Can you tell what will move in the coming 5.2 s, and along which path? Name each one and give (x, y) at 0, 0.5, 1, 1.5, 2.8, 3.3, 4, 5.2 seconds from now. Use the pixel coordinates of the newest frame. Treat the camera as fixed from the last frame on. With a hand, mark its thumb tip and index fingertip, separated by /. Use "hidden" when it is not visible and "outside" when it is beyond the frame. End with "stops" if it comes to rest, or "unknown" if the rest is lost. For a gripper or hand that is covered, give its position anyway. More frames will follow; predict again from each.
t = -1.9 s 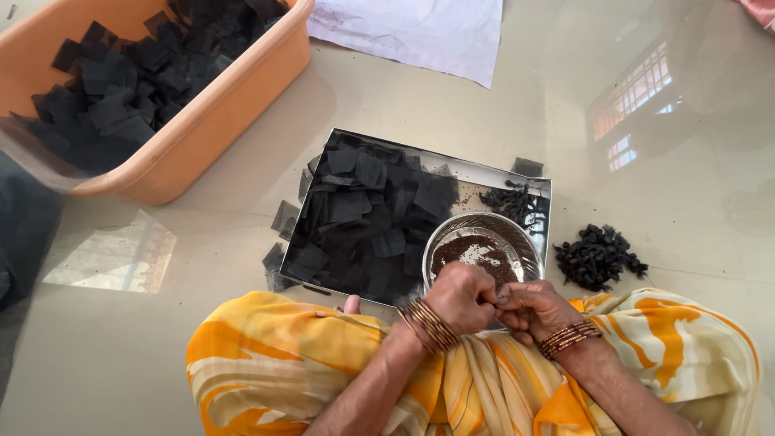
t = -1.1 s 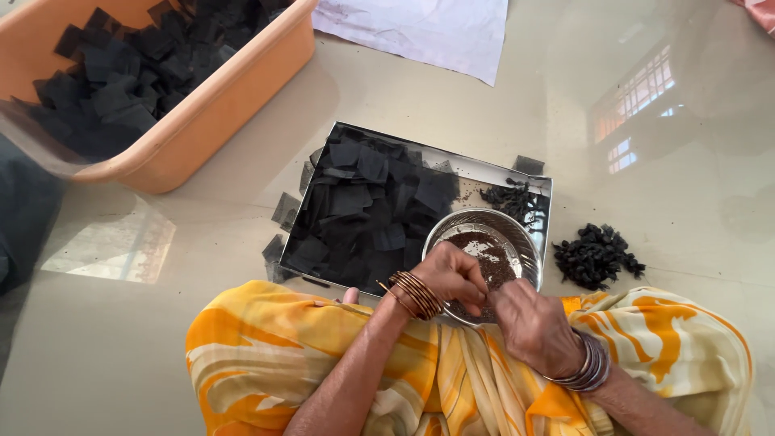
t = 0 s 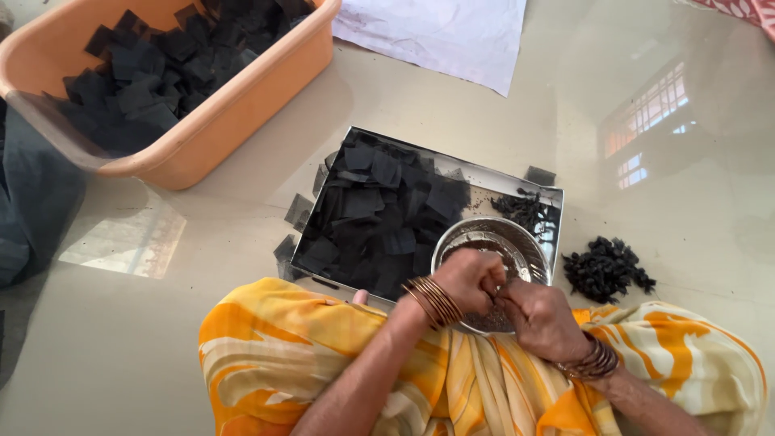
left hand: (494, 305)/(499, 291) (493, 282)/(495, 280) (490, 282)/(483, 281) (481, 280)/(487, 274) (485, 283)/(493, 284) (482, 284)/(481, 284) (487, 282)/(486, 289) (484, 292)/(484, 289)
right hand: (512, 306)/(502, 293) (507, 281)/(501, 287) (506, 301)/(491, 275) (498, 289)/(492, 296) (508, 282)/(503, 295) (490, 295)/(495, 297) (495, 294)/(497, 295) (494, 294)/(500, 294)

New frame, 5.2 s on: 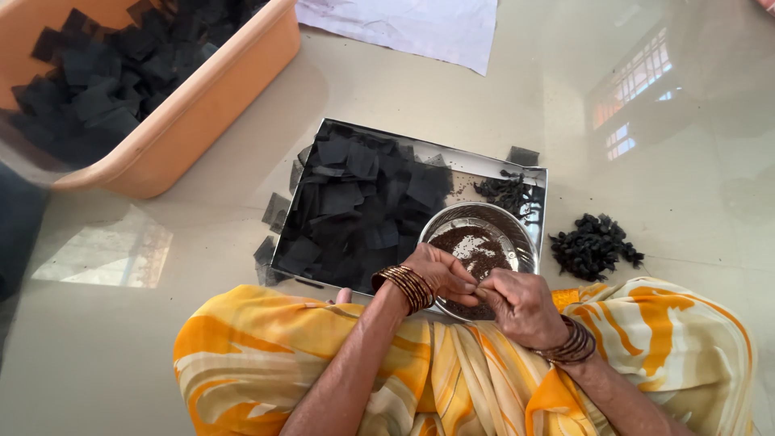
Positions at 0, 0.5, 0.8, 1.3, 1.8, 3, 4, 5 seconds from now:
small twisted black cloth bundle: (477, 287) (475, 281) (474, 277) (483, 274) (529, 206) hidden hidden hidden
left hand: (470, 286)/(470, 282) (476, 277)/(481, 276) (473, 267)/(471, 261) (472, 273)/(477, 279) (372, 234)/(373, 227) (402, 229)/(395, 219) (378, 210)/(372, 202) (400, 209)/(385, 204)
right hand: (479, 289)/(485, 288) (489, 273)/(489, 286) (485, 277)/(485, 286) (489, 274)/(489, 284) (534, 200)/(541, 206) (469, 291)/(457, 287) (463, 281)/(460, 282) (463, 297)/(460, 296)

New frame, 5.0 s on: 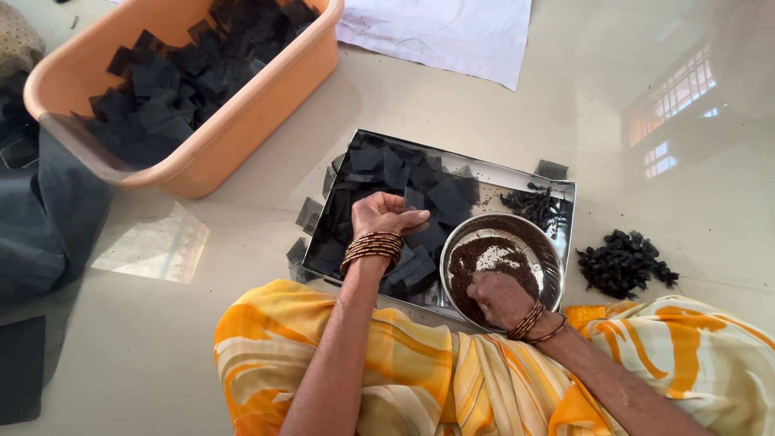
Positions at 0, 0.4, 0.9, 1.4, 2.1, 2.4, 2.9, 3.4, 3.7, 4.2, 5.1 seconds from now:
black mesh cloth square: (415, 201) (413, 213) (421, 223) (462, 250) (475, 270) (459, 258) (453, 250) (474, 266) (474, 268) (485, 269) (487, 272)
left hand: (423, 210)/(409, 204) (418, 201)/(410, 205) (428, 218)/(415, 211) (465, 238)/(447, 238) (458, 246)/(441, 228) (456, 245)/(452, 249) (450, 245)/(451, 235) (467, 259)/(472, 253) (471, 268)/(476, 262) (473, 267)/(476, 260) (477, 262)/(476, 260)
right hand: (483, 301)/(481, 299) (488, 285)/(485, 284) (488, 287)/(484, 286) (479, 253)/(466, 252) (478, 256)/(475, 261) (475, 257)/(472, 266) (484, 312)/(473, 300) (484, 256)/(479, 256) (484, 259)/(480, 258) (499, 257)/(493, 260) (497, 265)/(493, 262)

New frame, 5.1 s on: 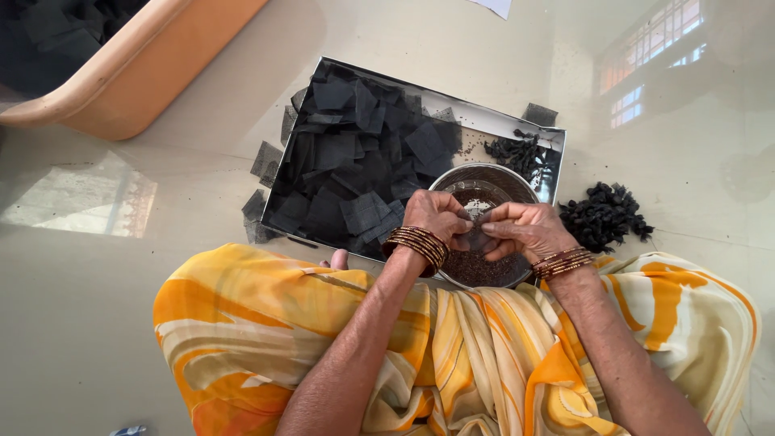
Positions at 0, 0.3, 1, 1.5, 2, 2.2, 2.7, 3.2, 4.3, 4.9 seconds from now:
black mesh cloth square: (477, 233) (475, 231) (472, 231) (473, 220) (473, 216) (471, 217) (462, 224) (448, 221) (463, 223) (463, 224)
left hand: (468, 221)/(467, 220) (463, 222)/(465, 219) (460, 222)/(464, 217) (460, 217)/(464, 209) (460, 211)/(463, 204) (459, 210)/(463, 204) (453, 214)/(456, 205) (440, 214)/(446, 203) (453, 217)/(453, 212) (450, 219)/(454, 214)
right hand: (489, 225)/(484, 221) (490, 223)/(484, 219) (492, 222)/(484, 216) (489, 215)/(487, 225) (491, 212)/(486, 224) (487, 219)/(485, 228) (464, 258)/(471, 252) (469, 272)/(464, 265) (476, 222)/(471, 221) (479, 223)/(471, 218)

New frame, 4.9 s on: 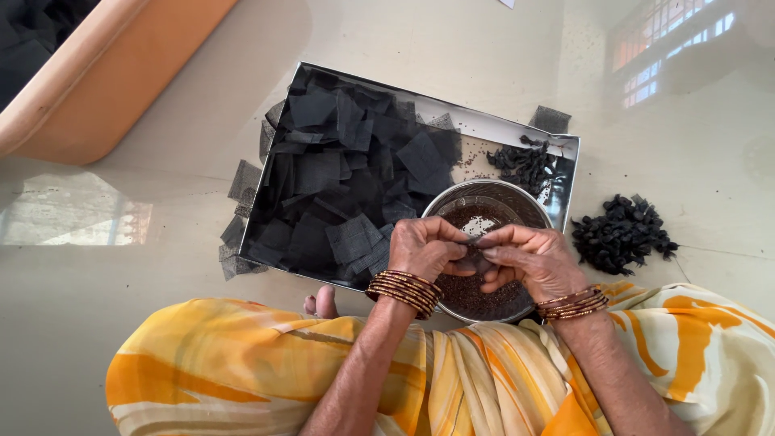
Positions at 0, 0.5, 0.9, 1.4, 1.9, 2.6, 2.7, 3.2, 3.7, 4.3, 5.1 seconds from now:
black mesh cloth square: (475, 253) (478, 250) (481, 237) (480, 238) (476, 236) (476, 234) (476, 234) (481, 239) (489, 243) (499, 236) (515, 271)
left hand: (459, 248)/(463, 241) (457, 244)/(468, 237) (468, 240)/(471, 233) (465, 245)/(470, 234) (462, 233)/(468, 227) (467, 237)/(467, 224) (462, 234)/(465, 220) (475, 236)/(480, 231) (483, 246)/(490, 238) (488, 245)/(482, 239) (503, 274)/(502, 275)
right hand: (493, 251)/(484, 244) (508, 247)/(492, 238) (499, 244)/(485, 237) (482, 244)/(481, 230) (487, 244)/(480, 233) (479, 260)/(475, 243) (481, 256)/(478, 245) (488, 245)/(483, 233) (499, 247)/(497, 240) (507, 237)/(507, 231) (524, 276)/(524, 280)

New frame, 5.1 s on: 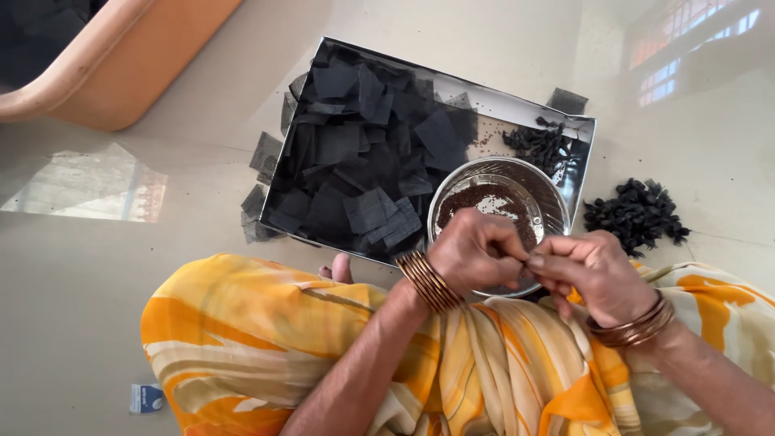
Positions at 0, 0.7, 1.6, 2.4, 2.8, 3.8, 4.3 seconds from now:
black mesh cloth square: (527, 262) (514, 269) (519, 262) (506, 263) (519, 259) (519, 252) (513, 256)
left hand: (515, 263)/(513, 265) (514, 259)/(508, 261) (504, 260)/(515, 252) (497, 269)/(501, 270) (510, 260)/(516, 251) (506, 253)/(515, 248) (507, 257)/(507, 261)
right hand: (535, 267)/(535, 271) (513, 289)/(515, 246) (531, 256)/(525, 273) (527, 281)/(514, 257) (524, 257)/(520, 272) (524, 252)/(520, 265) (541, 281)/(522, 242)

